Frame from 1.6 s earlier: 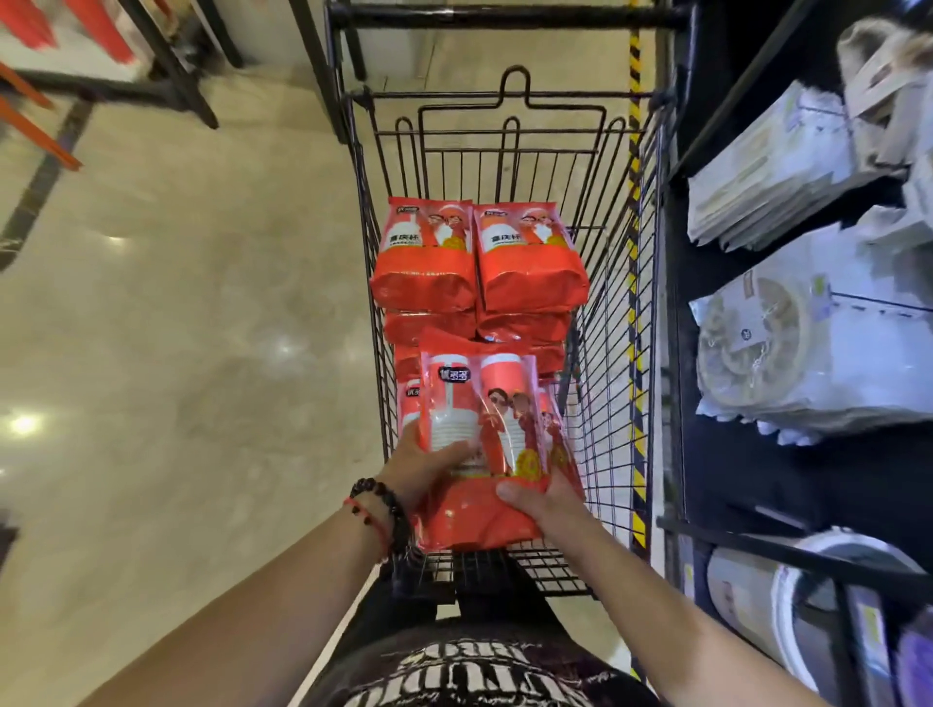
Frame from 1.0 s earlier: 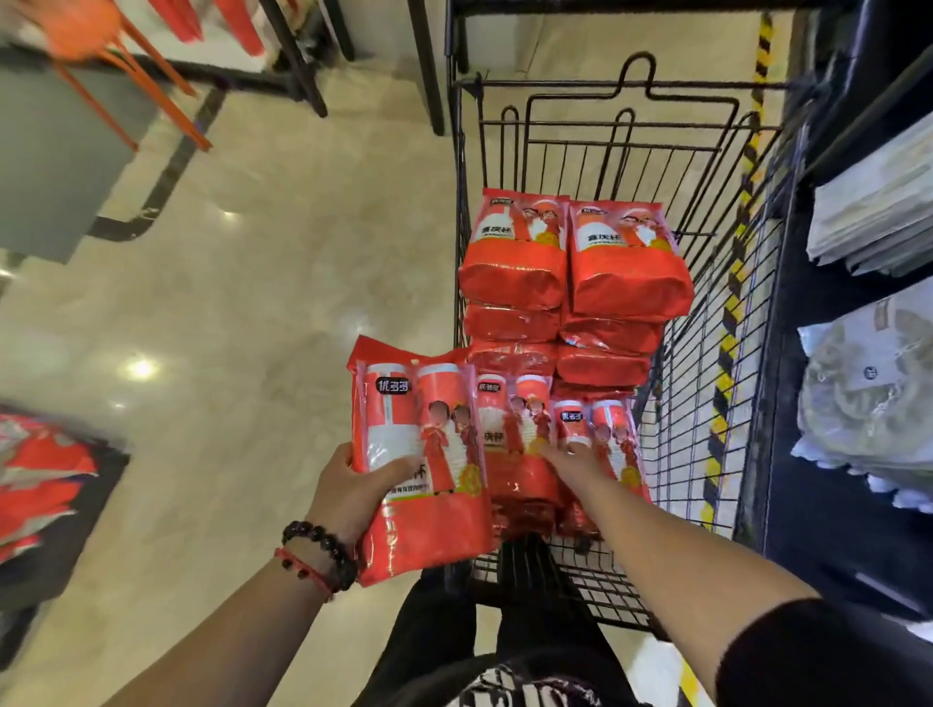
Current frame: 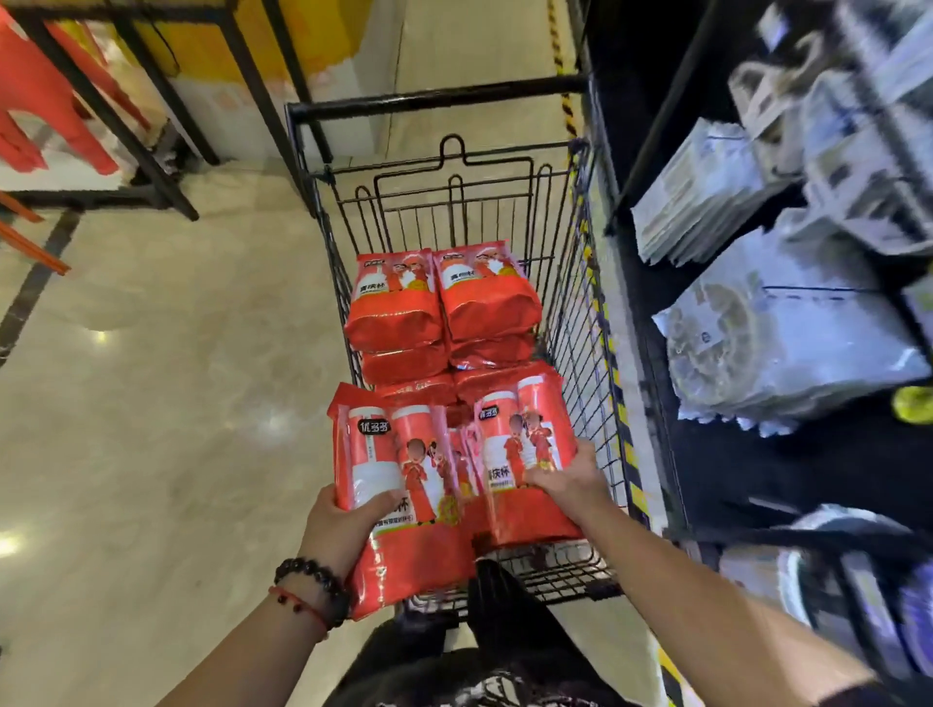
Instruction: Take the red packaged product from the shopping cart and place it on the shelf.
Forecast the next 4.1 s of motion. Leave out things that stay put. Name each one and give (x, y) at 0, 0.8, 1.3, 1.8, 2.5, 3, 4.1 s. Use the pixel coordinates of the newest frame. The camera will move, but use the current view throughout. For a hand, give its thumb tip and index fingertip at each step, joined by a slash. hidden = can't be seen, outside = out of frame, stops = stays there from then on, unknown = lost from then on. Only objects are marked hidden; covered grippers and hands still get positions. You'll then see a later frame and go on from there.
red pack of paper cups: (401, 499) outside hidden hidden hidden hidden outside
red pack of paper cups: (522, 456) outside hidden hidden hidden hidden hidden
left hand: (408, 499)/(384, 486) outside/(636, 662) outside unknown
right hand: (521, 478)/(559, 447) outside unknown

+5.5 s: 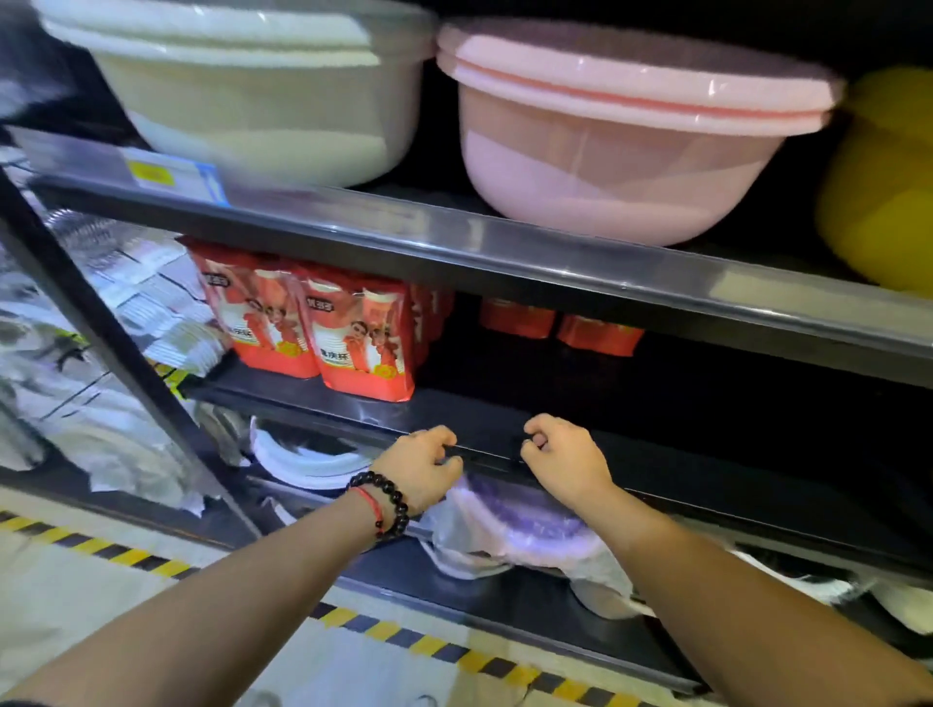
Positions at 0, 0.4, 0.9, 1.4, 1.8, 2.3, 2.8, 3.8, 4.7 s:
left hand: (456, 457)/(454, 443) (282, 625)/(284, 608) outside outside outside outside outside outside outside
right hand: (528, 444)/(522, 432) (396, 572)/(380, 563) outside outside outside outside outside outside outside

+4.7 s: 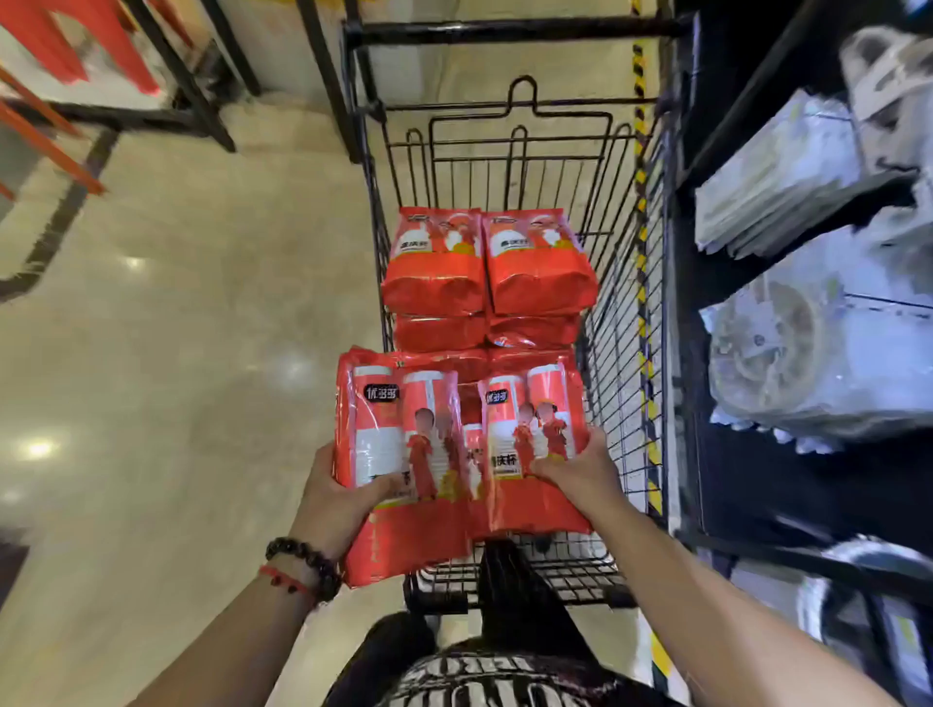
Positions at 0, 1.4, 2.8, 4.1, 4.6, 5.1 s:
red pack of paper cups: (402, 464) outside hidden outside outside outside
left hand: (405, 484)/(367, 443) outside unknown

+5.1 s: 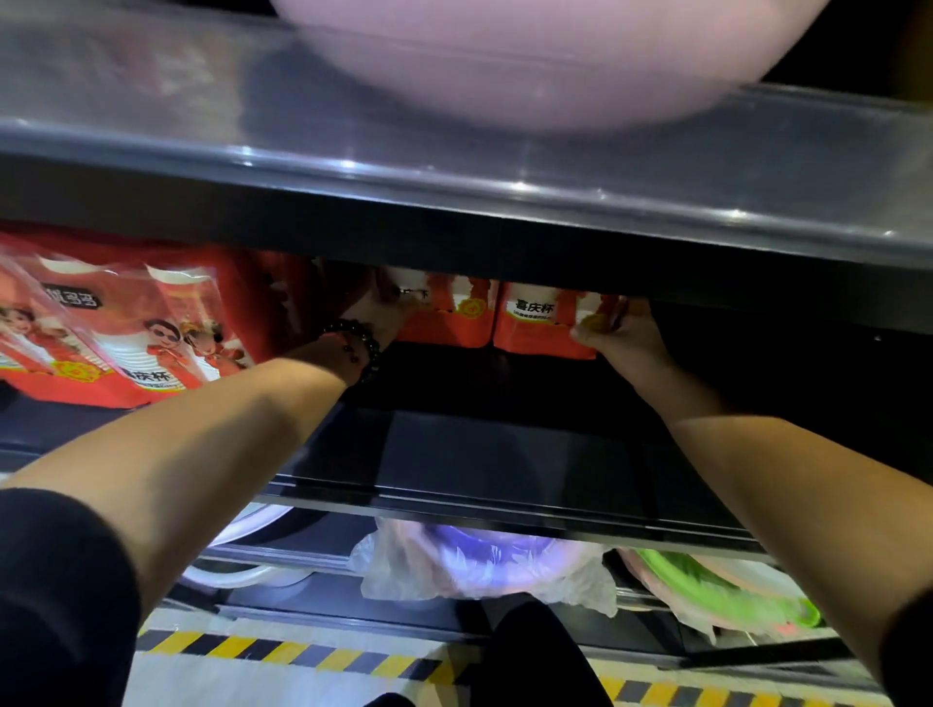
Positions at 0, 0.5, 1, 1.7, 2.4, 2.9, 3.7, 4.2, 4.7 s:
left hand: (422, 292)/(407, 292) (419, 419)/(411, 412) (319, 652)/(317, 619) unknown
right hand: (573, 333)/(588, 317) (562, 437)/(559, 421) (488, 630)/(475, 588) outside unknown

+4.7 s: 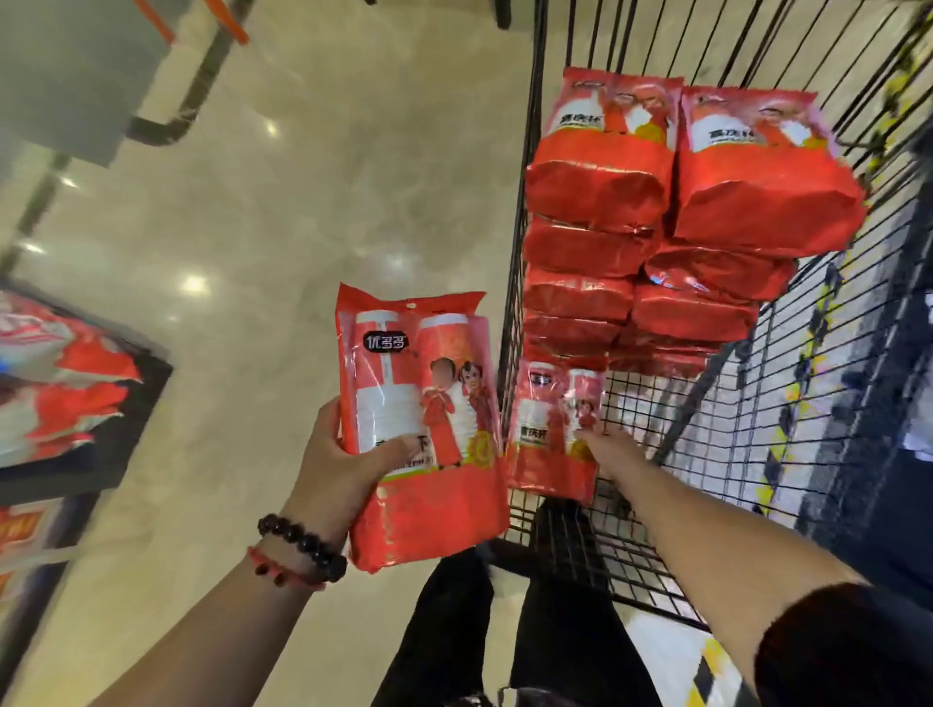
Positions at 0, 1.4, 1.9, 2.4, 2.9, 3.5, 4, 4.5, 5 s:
red pack of paper cups: (423, 430) outside hidden hidden hidden hidden hidden hidden hidden
red pack of paper cups: (555, 431) outside hidden hidden hidden hidden hidden hidden hidden
left hand: (419, 450)/(378, 398) outside/(642, 578) outside unknown
right hand: (576, 432)/(583, 435) outside outside unknown

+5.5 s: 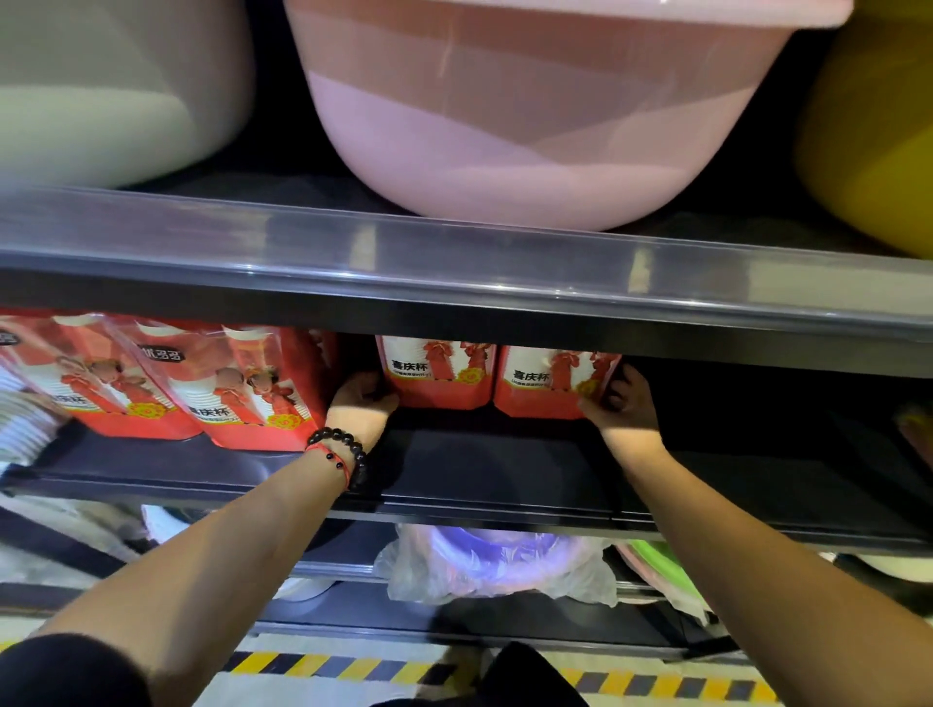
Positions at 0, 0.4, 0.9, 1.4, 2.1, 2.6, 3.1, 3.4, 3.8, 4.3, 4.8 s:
left hand: (394, 400)/(384, 384) (410, 473)/(417, 462) outside/(375, 662) outside unknown
right hand: (576, 405)/(615, 375) (577, 489)/(576, 471) (503, 641)/(493, 587) outside unknown

